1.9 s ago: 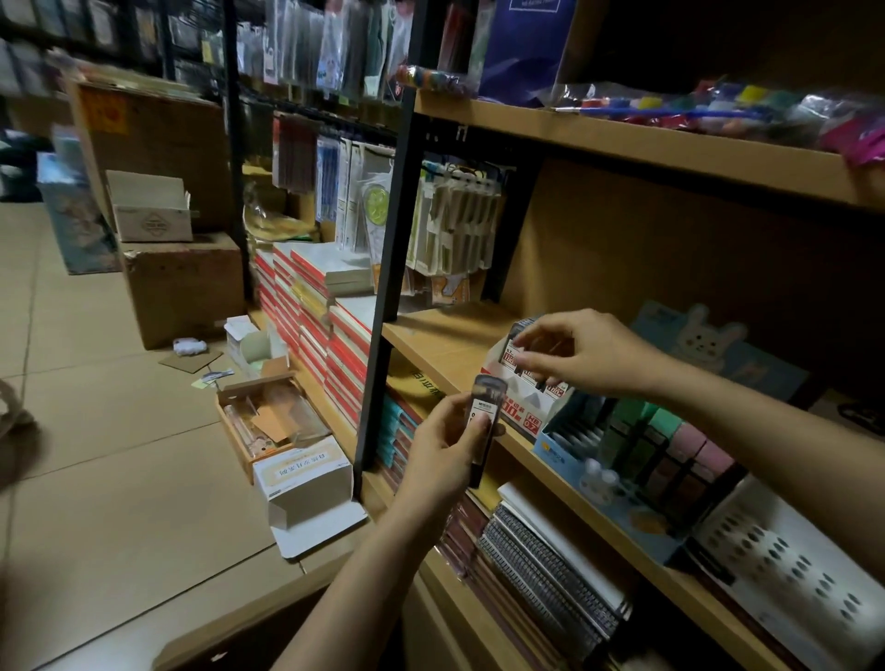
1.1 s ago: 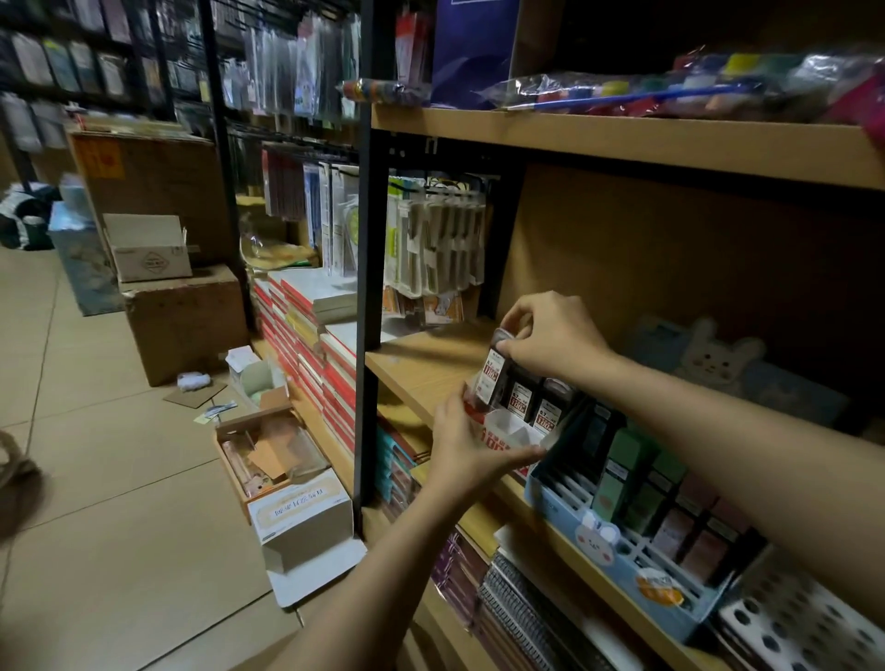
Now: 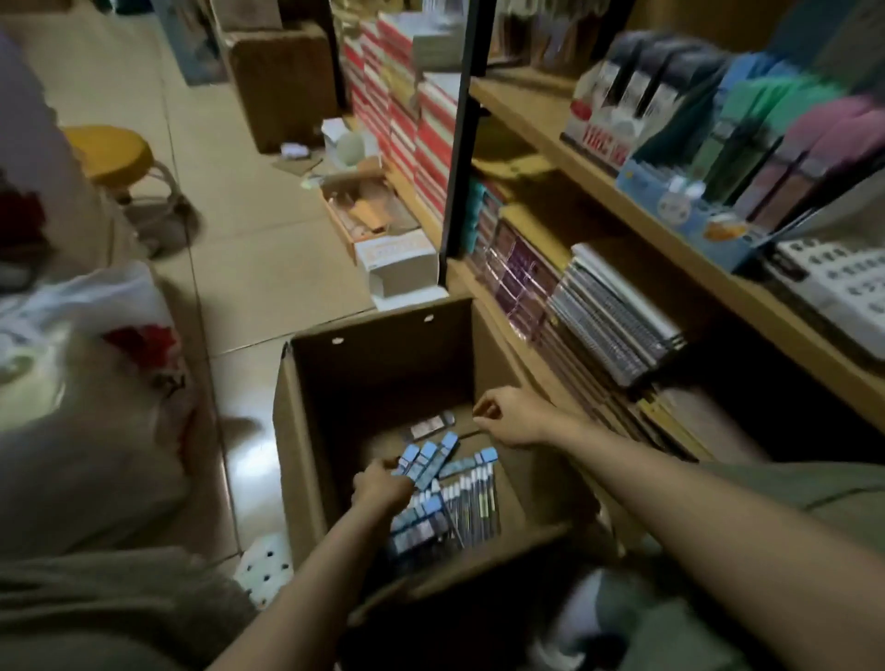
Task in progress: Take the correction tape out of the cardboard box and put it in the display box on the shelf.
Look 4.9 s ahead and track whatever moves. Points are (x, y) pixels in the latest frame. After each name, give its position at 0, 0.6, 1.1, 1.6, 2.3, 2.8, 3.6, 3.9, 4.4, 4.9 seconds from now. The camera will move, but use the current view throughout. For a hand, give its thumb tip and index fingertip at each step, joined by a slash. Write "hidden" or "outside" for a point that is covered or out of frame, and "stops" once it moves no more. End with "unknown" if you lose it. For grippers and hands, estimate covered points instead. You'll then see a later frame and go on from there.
black case with white label: (416, 535) (416, 535) (437, 500) (448, 516) (434, 438) (402, 447) (420, 434) (405, 449) (395, 458) (449, 355)
black case with white label: (430, 425) (430, 425) (430, 425) (430, 425) (430, 425) (430, 427) (438, 428) (416, 450) (404, 459) (455, 359)
slim blue case: hidden hidden hidden hidden hidden hidden hidden (443, 484) (441, 484) (471, 375)
left hand: (408, 483)/(394, 466) (423, 530)/(408, 488) (439, 509)/(417, 473) (414, 479)/(393, 455) (439, 433)/(435, 424) (401, 440)/(402, 439) (426, 425)/(424, 426) (414, 447)/(411, 442) (403, 456)/(400, 451) (456, 357)/(452, 351)
right hand: (472, 420)/(475, 419) (445, 525)/(457, 500) (479, 491)/(483, 481) (439, 513)/(445, 471) (436, 418)/(438, 412) (422, 425)/(455, 405) (436, 425)/(435, 408) (433, 465)/(447, 437) (432, 499)/(447, 460) (476, 359)/(485, 340)

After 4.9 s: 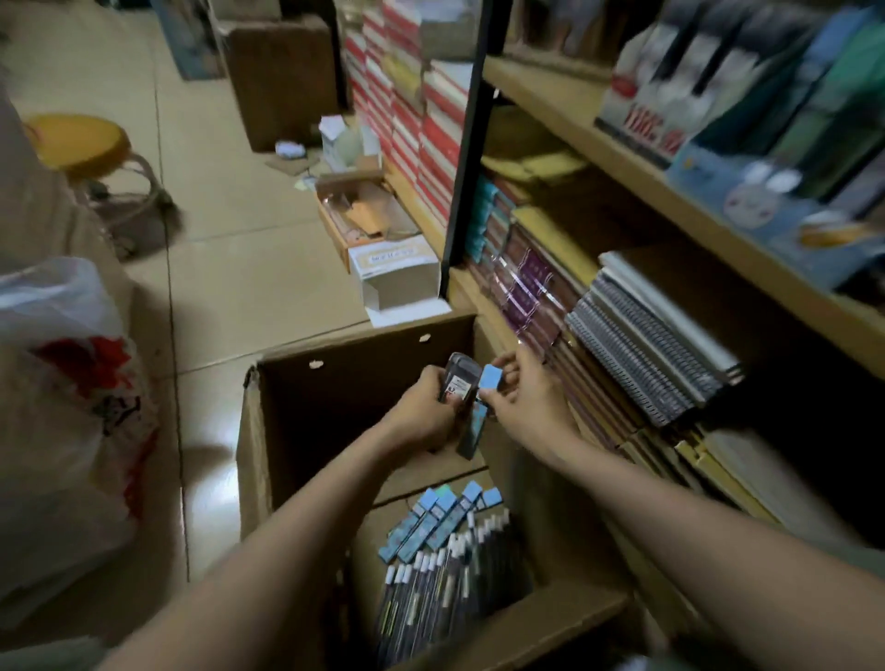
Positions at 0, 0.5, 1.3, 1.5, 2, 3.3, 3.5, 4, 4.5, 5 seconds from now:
black case with white label: (458, 389) (624, 257) (629, 111) (613, 118) (605, 137) (605, 146) (616, 129) (635, 105) outside (659, 14)
slim blue case: (478, 411) (781, 240) outside outside (791, 61) (792, 84) (811, 82) (822, 63) (836, 41) hidden
left hand: (459, 387)/(454, 379) (632, 257)/(640, 244) (635, 108)/(658, 68) (620, 116)/(640, 78) (619, 138)/(631, 102) (618, 138)/(622, 111) (627, 122)/(644, 83) (642, 103)/(653, 71) (606, 111)/(568, 74) (712, 110)/(637, 56)
right hand: (483, 390)/(494, 368) (773, 196)/(845, 153) outside outside (807, 27)/outside (841, 40)/(873, 40) (844, 14)/(878, 39) (628, 45)/(632, 30) outside outside

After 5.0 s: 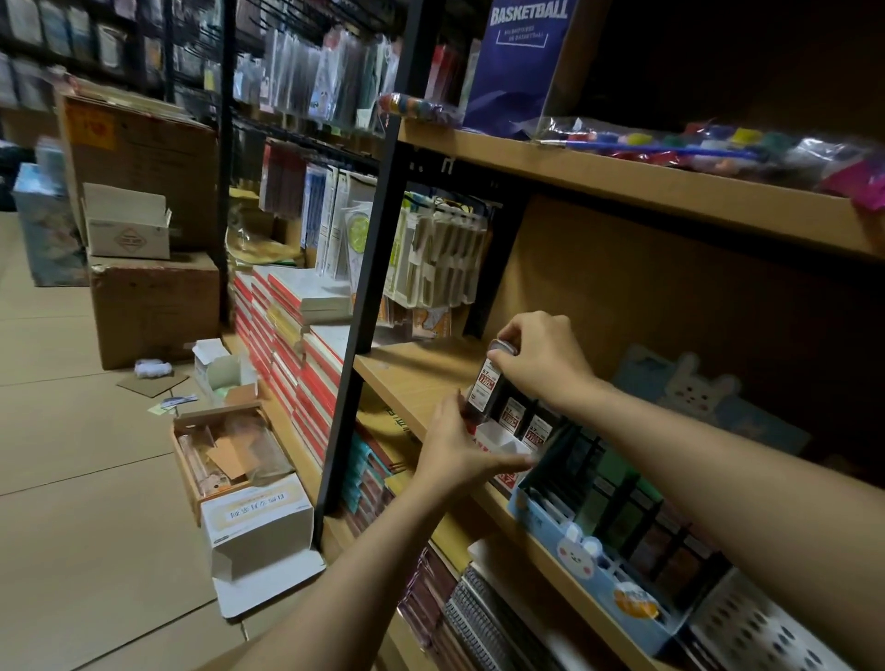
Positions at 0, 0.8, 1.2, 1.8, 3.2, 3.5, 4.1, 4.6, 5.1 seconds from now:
black case with white label: (485, 383) (476, 401) stops
slim blue case: hidden hidden hidden outside outside outside (735, 563) (640, 410) (595, 435)
slim blue case: hidden hidden hidden outside outside outside (530, 585) (496, 497) (496, 504)
left hand: (536, 461)/(476, 394) (499, 480)/(462, 417) outside outside outside (423, 668)/(429, 632) (541, 574)/(537, 520) (502, 496)/(507, 457) (502, 505)/(503, 466)
right hand: (492, 347)/(497, 344) (505, 389)/(492, 369) outside outside outside (495, 645)/(496, 607) (742, 499)/(769, 471) (657, 377)/(682, 352) (606, 403)/(620, 393)

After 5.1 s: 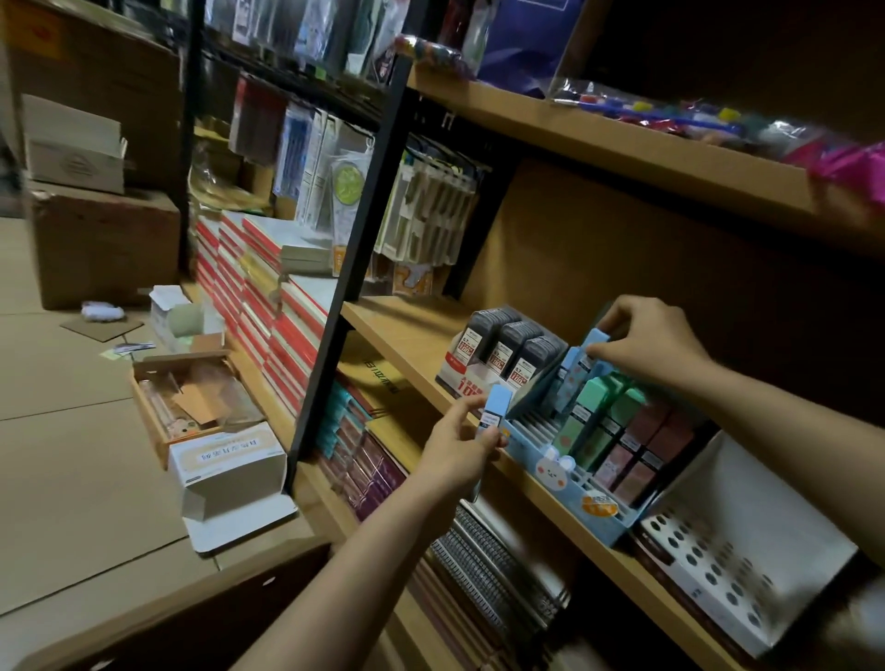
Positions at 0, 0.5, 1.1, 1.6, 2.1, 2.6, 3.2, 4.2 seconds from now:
slim blue case: (578, 371) (557, 381) (555, 384) (555, 384) (555, 384) (555, 384) (555, 384) hidden
slim blue case: (489, 427) (486, 431) (502, 425) (579, 346) (575, 385) (573, 387) (572, 392) hidden
left hand: (496, 427)/(496, 396) (495, 431)/(494, 399) (508, 428)/(509, 412) (531, 441)/(519, 400) (540, 480)/(545, 429) (543, 487)/(554, 433) (542, 491)/(555, 434) outside
right hand: (587, 347)/(600, 338) (564, 363)/(577, 352) (560, 332)/(560, 331) (595, 308)/(601, 305) (579, 354)/(592, 353) (577, 354)/(591, 356) (579, 347)/(591, 362) outside

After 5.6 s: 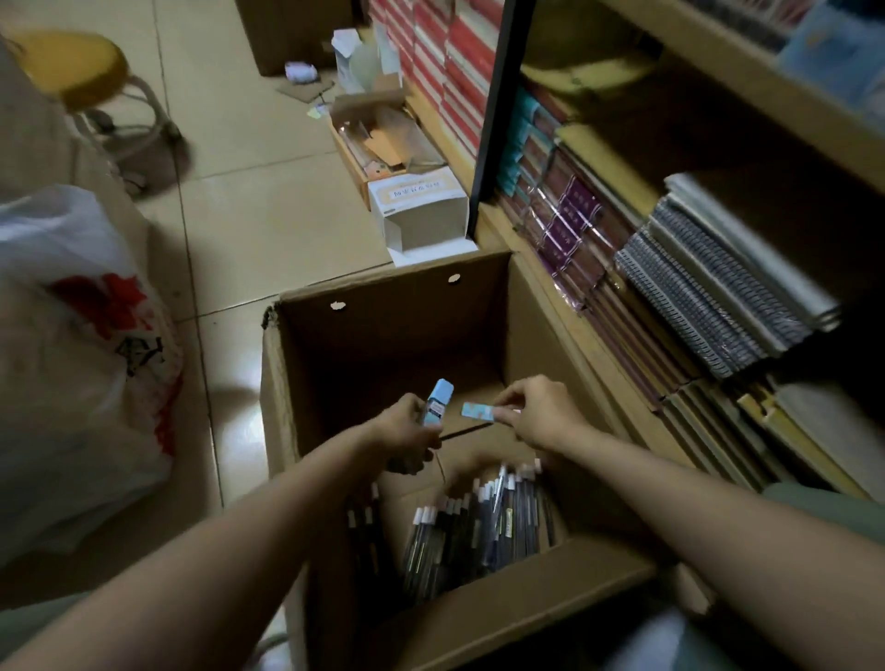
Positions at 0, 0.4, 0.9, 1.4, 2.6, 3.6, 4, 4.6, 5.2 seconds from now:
slim blue case: (491, 414) (658, 314) outside outside outside outside stops
slim blue case: (433, 412) (533, 333) (820, 76) outside (786, 12) outside outside outside outside
slim green case: hidden (525, 317) (792, 59) outside (752, 11) outside (784, 16) (777, 40) (782, 51)
left hand: (439, 421)/(431, 406) (534, 354)/(530, 330) (864, 82)/(853, 73) outside (791, 14)/(781, 1) outside (788, 9)/(817, 13) (794, 32)/(800, 22) (793, 45)/(803, 33)
right hand: (491, 408)/(493, 402) (651, 294)/(687, 257) outside outside outside outside outside outside outside

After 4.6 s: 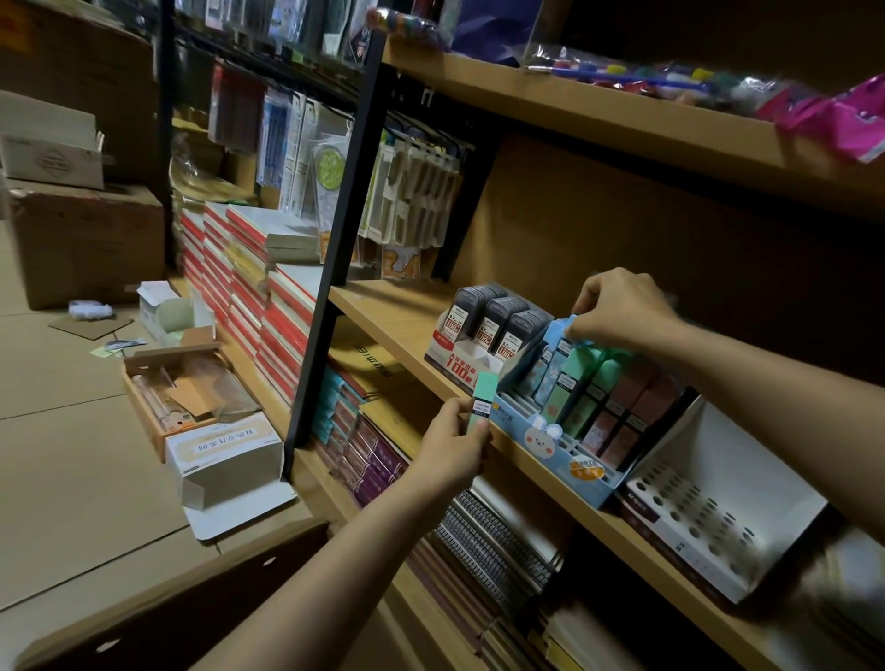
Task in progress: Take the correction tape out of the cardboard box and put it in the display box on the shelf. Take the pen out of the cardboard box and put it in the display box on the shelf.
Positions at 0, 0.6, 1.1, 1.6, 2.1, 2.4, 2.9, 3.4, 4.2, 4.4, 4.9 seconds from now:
slim green case: (480, 410) (484, 416) (480, 415) (483, 417) (512, 409) (573, 411) (598, 385) (595, 390) (586, 402) stops
left hand: (485, 415)/(487, 404) (486, 421)/(490, 410) (484, 420)/(488, 410) (487, 423)/(491, 412) (512, 420)/(517, 407) (562, 437)/(568, 413) (580, 417)/(572, 331) (572, 399)/(589, 321) (579, 408)/(607, 334) (581, 410)/(609, 341) (569, 494)/(581, 442)
right hand: (572, 333)/(576, 325) (570, 324)/(583, 311) (560, 333)/(569, 326) (563, 330)/(569, 334) (588, 317)/(581, 318) (583, 388)/(592, 373) (624, 357)/(635, 349) (606, 364)/(617, 356) (618, 374)/(621, 342) (619, 379)/(617, 354) (646, 436)/(655, 378)

